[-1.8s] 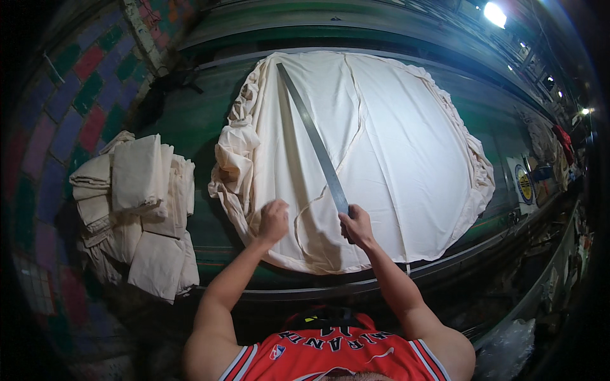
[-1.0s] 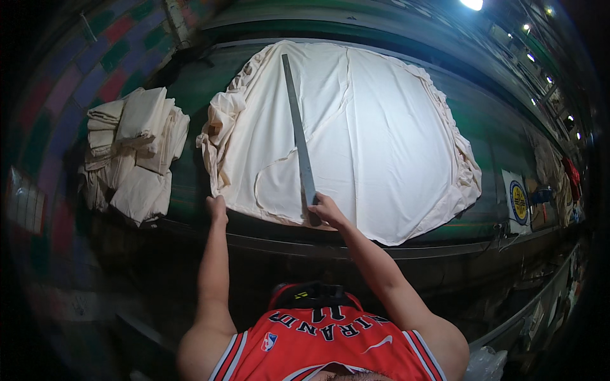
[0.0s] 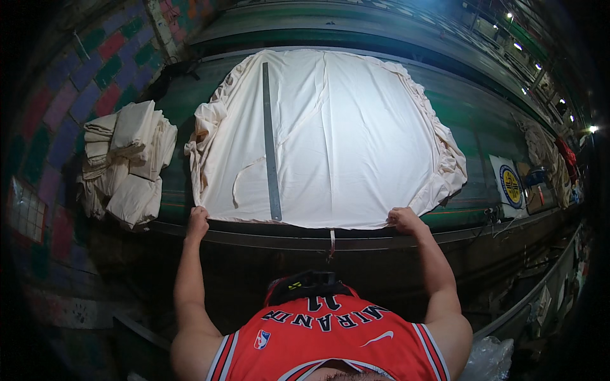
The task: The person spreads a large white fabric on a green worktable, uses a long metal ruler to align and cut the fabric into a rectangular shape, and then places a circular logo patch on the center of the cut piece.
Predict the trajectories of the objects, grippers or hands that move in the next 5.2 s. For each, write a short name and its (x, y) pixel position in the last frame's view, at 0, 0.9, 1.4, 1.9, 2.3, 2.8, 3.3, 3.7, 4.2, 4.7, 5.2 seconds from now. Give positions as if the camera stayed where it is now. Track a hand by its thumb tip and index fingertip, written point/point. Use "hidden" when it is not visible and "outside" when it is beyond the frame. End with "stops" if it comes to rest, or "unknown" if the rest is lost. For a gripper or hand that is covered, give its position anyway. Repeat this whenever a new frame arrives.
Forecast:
long metal ruler: (269, 140) (269, 140) (269, 140) (266, 140) (250, 136) (239, 130) (245, 137) (282, 142) (330, 146) (350, 159) (366, 143)
thin white fabric strip: (288, 136) (288, 136) (288, 136) (288, 136) (288, 136) (291, 134) (301, 137) (374, 52) (375, 65) stops
left hand: (204, 220)/(208, 216) (274, 204)/(260, 197) (271, 182)/(257, 176) (278, 189)/(261, 172) (253, 183)/(237, 169) (230, 185)/(219, 178) (243, 183)/(242, 184) (286, 196)/(283, 193) (334, 223)/(330, 218) (355, 214)/(351, 206) (368, 213)/(365, 206)
right hand: (392, 221)/(390, 220) (365, 218)/(364, 214) (325, 211)/(327, 210) (286, 193)/(287, 192) (268, 171)/(266, 162) (264, 175)/(263, 170) (290, 197)/(292, 197) (394, 120)/(405, 110) (375, 180)/(372, 182) (360, 230)/(354, 230) (379, 218)/(378, 221)

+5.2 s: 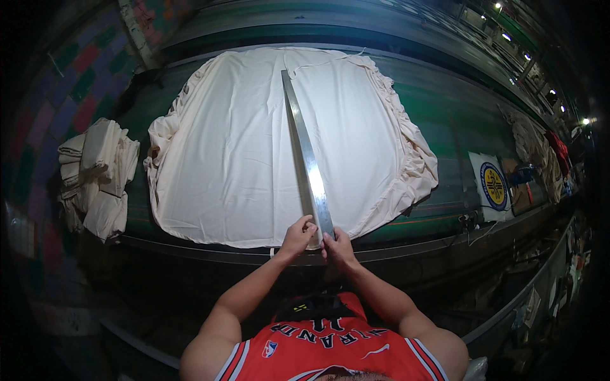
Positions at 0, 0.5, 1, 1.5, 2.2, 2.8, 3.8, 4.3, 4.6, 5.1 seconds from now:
long metal ruler: (308, 152) (338, 126) (344, 157) (366, 124) (377, 125) (333, 114) (330, 130) (312, 149) (316, 146) (384, 149)
thin white fabric strip: (322, 63) (322, 63) (338, 61) (337, 58) (358, 52) stops
left hand: (314, 227)/(312, 218) (307, 213)/(306, 208) (319, 203)/(318, 199) (315, 204)/(315, 200) (320, 199)/(320, 196) (328, 229)/(325, 226) (266, 239)/(271, 235) (259, 244)/(261, 243) (296, 227)/(297, 223) (364, 201)/(362, 189)
right hand: (324, 233)/(323, 236) (355, 178)/(351, 180) (373, 232)/(371, 235) (379, 166)/(377, 173) (386, 170)/(385, 172) (346, 154)/(341, 155) (344, 181)/(339, 179) (319, 210)/(318, 207) (322, 210)/(321, 202) (385, 208)/(383, 203)

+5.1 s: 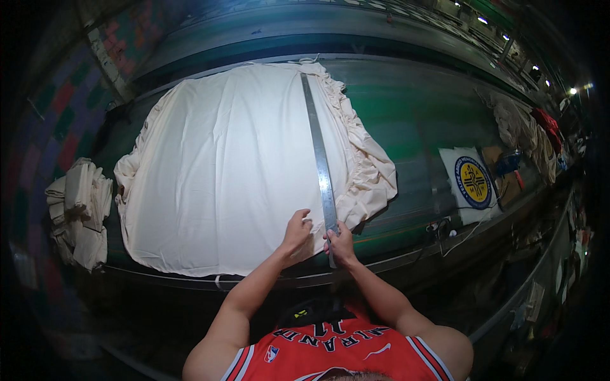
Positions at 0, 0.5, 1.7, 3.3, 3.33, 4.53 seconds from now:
long metal ruler: (322, 166) (354, 140) (340, 145) (344, 151) (346, 152) (389, 137)
left hand: (309, 222)/(307, 209) (355, 226)/(354, 216) (351, 233)/(350, 228) (349, 250)/(352, 238) (349, 248)/(352, 238) (351, 219)/(347, 206)
right hand: (330, 229)/(328, 223) (350, 182)/(348, 179) (345, 199)/(343, 191) (351, 205)/(349, 198) (353, 208)/(351, 200) (388, 188)/(386, 182)

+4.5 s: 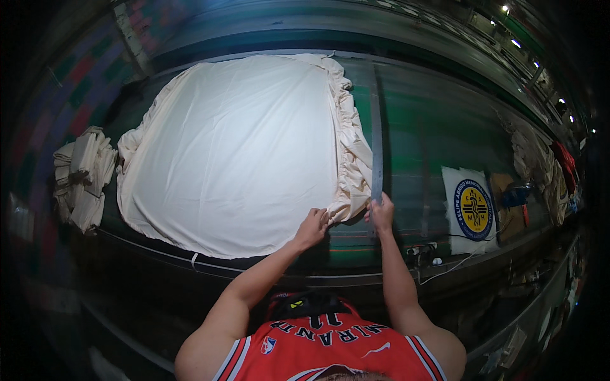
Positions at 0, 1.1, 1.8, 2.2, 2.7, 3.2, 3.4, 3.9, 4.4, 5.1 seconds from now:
large white fabric sheet: (243, 154) (230, 159) (218, 161) (209, 166) (208, 167) (211, 164) (209, 164) (200, 161) (190, 163) (197, 162)
left hand: (327, 224)/(326, 210) (262, 261)/(266, 258) (239, 256)/(246, 250) (167, 244)/(169, 240) (163, 243)/(166, 242) (161, 246)/(166, 246) (160, 243)/(164, 243) (135, 213)/(126, 205) (126, 223)/(122, 216) (142, 239)/(143, 238)
right hand: (373, 200)/(373, 193) (332, 249)/(332, 248) (316, 250)/(318, 243) (280, 261)/(278, 255) (287, 263)/(279, 257) (292, 265)/(285, 264) (283, 263)/(281, 262) (204, 248)/(205, 244) (195, 253)/(198, 248) (277, 266)/(274, 263)

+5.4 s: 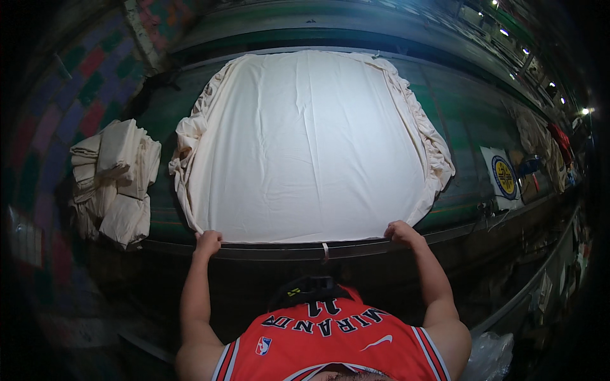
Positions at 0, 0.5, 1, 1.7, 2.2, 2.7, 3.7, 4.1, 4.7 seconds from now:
left hand: (218, 242)/(221, 242) (223, 242)/(226, 240) (216, 242)/(219, 240) (216, 243)/(218, 244) (243, 240)/(248, 237) (274, 240)/(275, 238) (312, 248)/(323, 242) (310, 248)/(324, 246) (312, 253)/(323, 248)
right hand: (395, 239)/(386, 237) (408, 233)/(404, 230) (415, 233)/(409, 230) (414, 236)/(407, 235) (386, 238)/(381, 237) (374, 243)/(364, 235) (326, 250)/(326, 241) (328, 252)/(327, 246) (327, 258)/(323, 248)

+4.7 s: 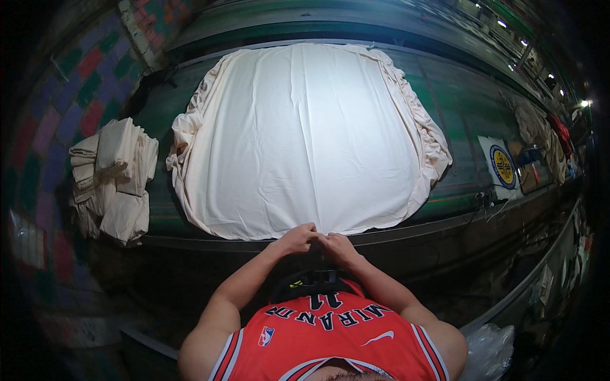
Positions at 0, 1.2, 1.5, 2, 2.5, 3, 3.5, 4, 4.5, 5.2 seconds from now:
large white fabric sheet: (307, 139) (320, 130) stops
round blue and yellow logo transfer sheet: (501, 167) (501, 167) (501, 167) (501, 167) (499, 168) (499, 168) (510, 152) (501, 170) (479, 222) (436, 210)
left hand: (308, 244)/(319, 239) (433, 229)/(438, 224) (461, 223)/(467, 218) (484, 191)/(484, 188) (479, 161)/(475, 156) (485, 161)/(481, 155) (494, 149)/(493, 148) (500, 164)/(501, 158) (480, 217)/(484, 208) (442, 200)/(436, 178)
right hand: (323, 248)/(319, 239) (445, 231)/(450, 221) (470, 231)/(474, 223) (495, 214)/(495, 213) (508, 204)/(507, 203) (511, 192)/(509, 192) (507, 187)/(505, 186) (493, 191)/(490, 189) (454, 211)/(450, 200) (419, 198)/(410, 209)

